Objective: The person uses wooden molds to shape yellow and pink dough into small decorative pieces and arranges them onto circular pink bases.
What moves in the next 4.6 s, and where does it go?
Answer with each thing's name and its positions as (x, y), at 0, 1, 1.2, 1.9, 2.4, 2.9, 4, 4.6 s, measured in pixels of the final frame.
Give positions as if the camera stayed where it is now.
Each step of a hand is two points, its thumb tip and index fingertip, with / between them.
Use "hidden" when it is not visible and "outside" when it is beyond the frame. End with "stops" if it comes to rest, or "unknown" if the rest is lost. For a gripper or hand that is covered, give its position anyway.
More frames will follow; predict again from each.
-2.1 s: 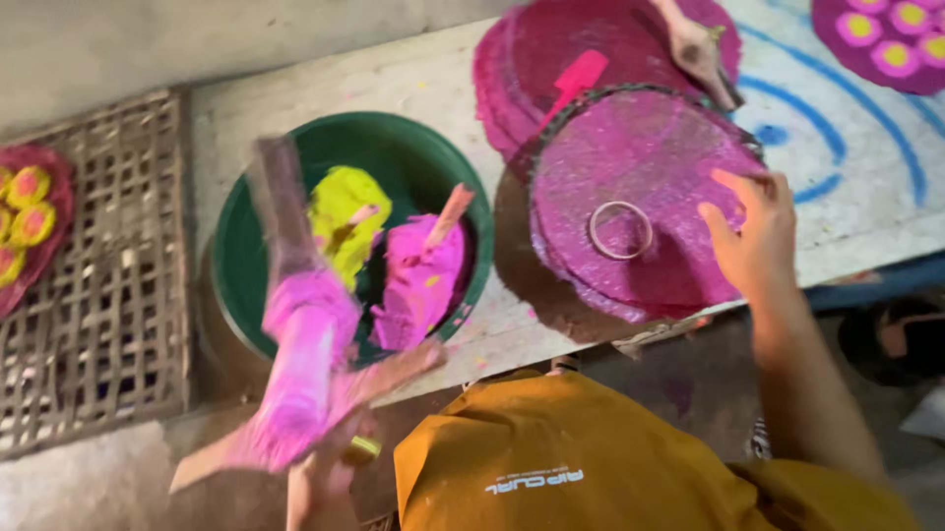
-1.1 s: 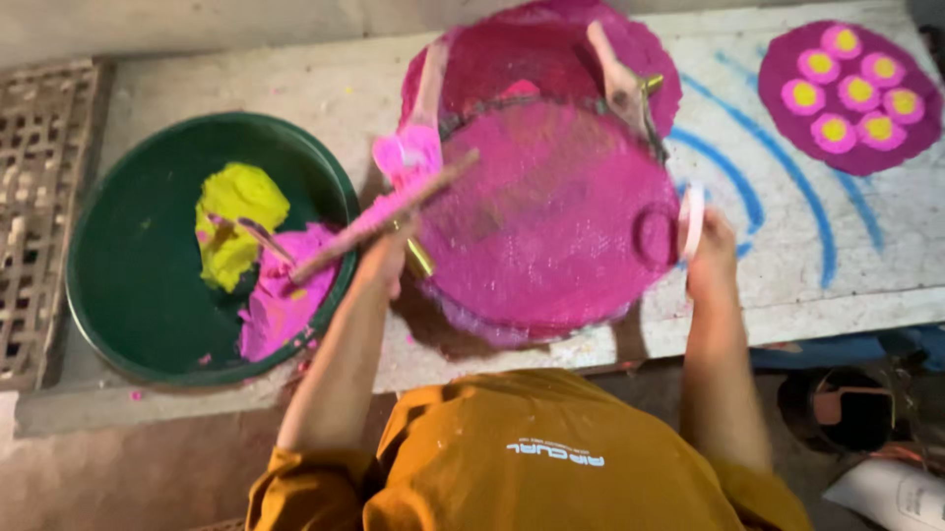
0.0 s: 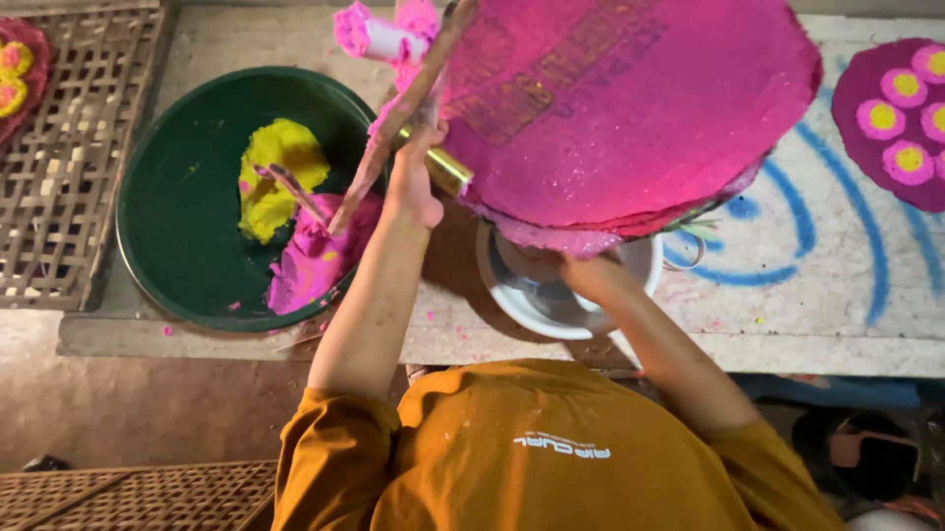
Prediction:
wooden press mold with brass tube: (411, 118) (407, 199) (429, 226) (401, 278) (131, 277) (141, 270) (204, 279) (216, 266)
wooden plunger with white piston: (411, 37) (428, 128) (464, 161) (542, 184) (93, 205) (107, 197) (222, 184) (228, 183)
round tray covered with pink sheets: (620, 96) (583, 190) (570, 229) stops
wooden spatula stick with pink dough: (298, 195) (298, 195) (298, 195) (298, 195) (368, 190) (346, 209) (297, 168) (259, 217)
left hand: (435, 133)/(441, 124) (435, 214)/(439, 201) (451, 242)/(453, 227) (428, 328)/(439, 291) (160, 254)/(145, 245) (162, 250)/(120, 231) (224, 262)/(177, 204) (250, 265)/(222, 226)
right hand: (566, 249)/(569, 250) (771, 323)/(774, 297) (729, 298)/(730, 289) (593, 179)/(587, 175) (355, 233)/(360, 228) (309, 232)/(321, 221) (279, 223)/(292, 220) (243, 266)/(243, 256)

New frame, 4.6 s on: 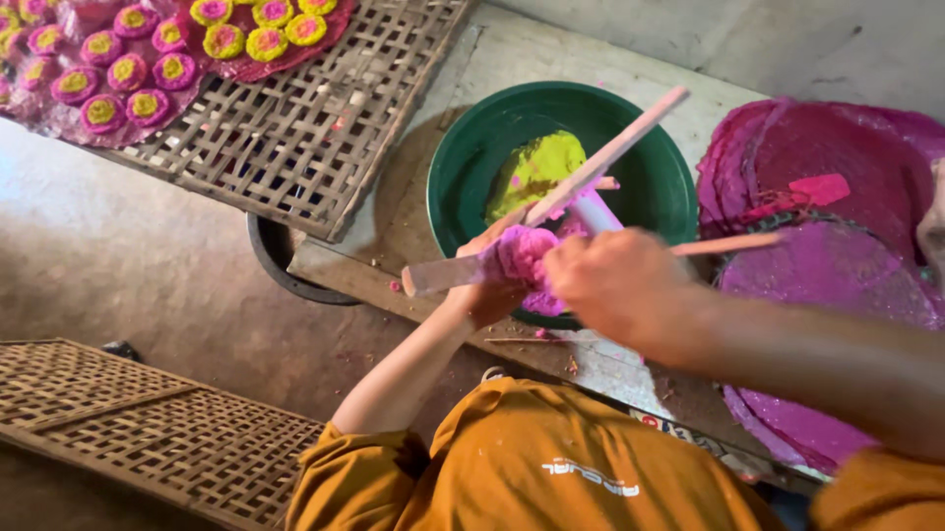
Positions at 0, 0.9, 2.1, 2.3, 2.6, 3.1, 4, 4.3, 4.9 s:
wooden press mold with brass tube: (517, 258) (445, 229) (485, 218) (660, 337) (742, 381) (874, 381) (814, 369) (802, 377) (782, 362)
wooden plunger with white piston: (573, 192) (463, 147) (560, 115) (822, 283) outside outside (872, 367) (859, 373) (825, 364)
wooden spatula stick with pink dough: (664, 251) (635, 232) (601, 300) stops
left hand: (549, 270)/(544, 226) (476, 204)/(442, 167) (520, 261)/(527, 224) (653, 380)/(691, 353) (763, 421)/(794, 383) (896, 440)/(931, 385) (742, 270)/(766, 269) (732, 281)/(750, 284) (715, 258)/(739, 270)
right hand: (589, 279)/(586, 269) (638, 259)/(620, 225) (632, 292)/(652, 218) (767, 310)/(826, 240) (943, 466)/outside outside (922, 407)/(882, 465) (897, 408)/(895, 482) (860, 403)/(842, 439)

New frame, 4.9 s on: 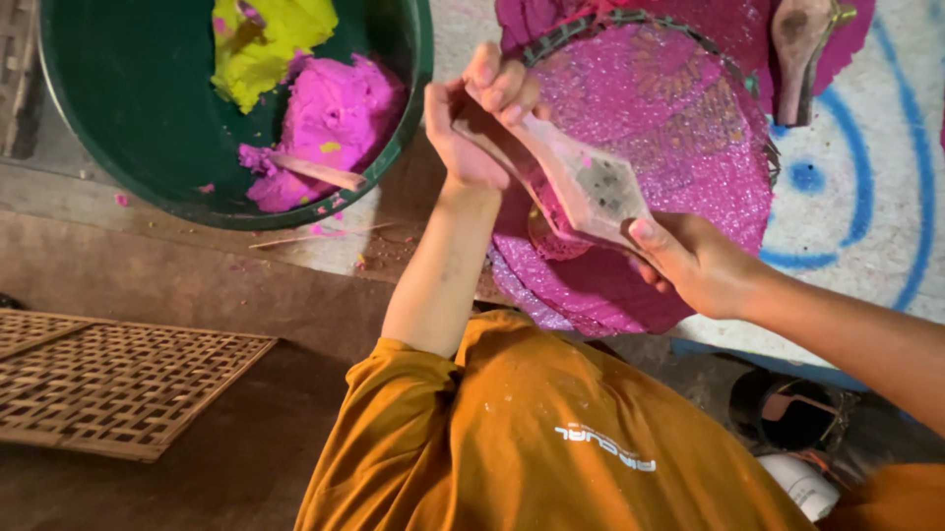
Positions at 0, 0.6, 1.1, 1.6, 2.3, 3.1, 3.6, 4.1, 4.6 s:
wooden press mold with brass tube: (554, 199) (763, 216) (801, 212) (614, 196) (588, 140) (620, 137) (833, 185) (621, 310) (610, 482)
wooden plunger with white piston: (598, 189) (838, 230) (873, 237) (671, 171) (624, 117) (675, 123) (881, 196) (710, 324) (718, 512)
orange ring mold: (558, 232) (568, 230) (564, 170) (553, 161) (553, 161) (553, 161) (562, 141) (603, 66) (603, 66)
left hand: (447, 82)/(477, 91) (572, 276)/(548, 179) (569, 222)/(530, 125) (519, 56)/(593, 35) (472, 23)/(499, 40) (521, 56)/(556, 36) (567, 184)/(569, 78) (683, 360)/(784, 296) (584, 473)/(634, 414)
right hand: (641, 224)/(640, 264) (889, 304)/(746, 283) (907, 313)/(765, 294) (732, 206)/(675, 260) (658, 142)/(670, 194) (725, 151)/(704, 208) (901, 266)/(783, 271) (734, 390)/(772, 330) outside/(753, 479)

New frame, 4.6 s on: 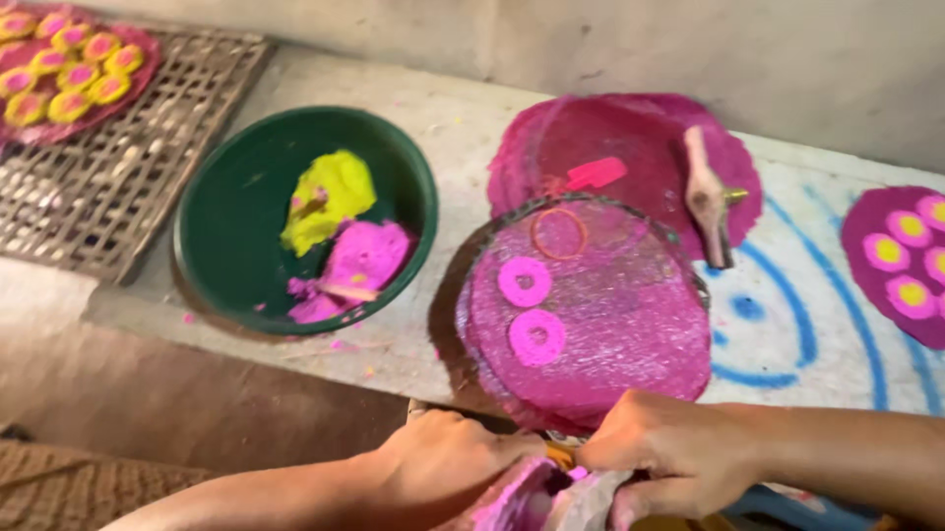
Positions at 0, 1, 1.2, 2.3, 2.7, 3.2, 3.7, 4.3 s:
wooden press mold with brass tube: (517, 494) (176, 243) (170, 247) (247, 276) (225, 268) (195, 257) (245, 266) (213, 257)
wooden plunger with white piston: (588, 501) (152, 160) (171, 169) (292, 201) (251, 204) (217, 180) (287, 204) (256, 189)
wooden spatula stick with pink dough: (343, 291) (354, 273) (359, 258) (348, 203) (288, 238) (302, 233) (294, 241) (272, 244)
left hand: (502, 501)/(548, 456) (207, 239)/(174, 208) (199, 233)/(164, 205) (274, 277)/(258, 223) (247, 267)/(227, 229) (224, 246)/(229, 220) (267, 266)/(264, 245) (242, 249)/(215, 201)
right hand: outside/(624, 492) (362, 294)/(363, 282) (359, 263)/(358, 259) (338, 247)/(310, 240) (313, 258)/(301, 238) (346, 259)/(327, 233) (271, 277)/(256, 255) (292, 274)/(273, 231)

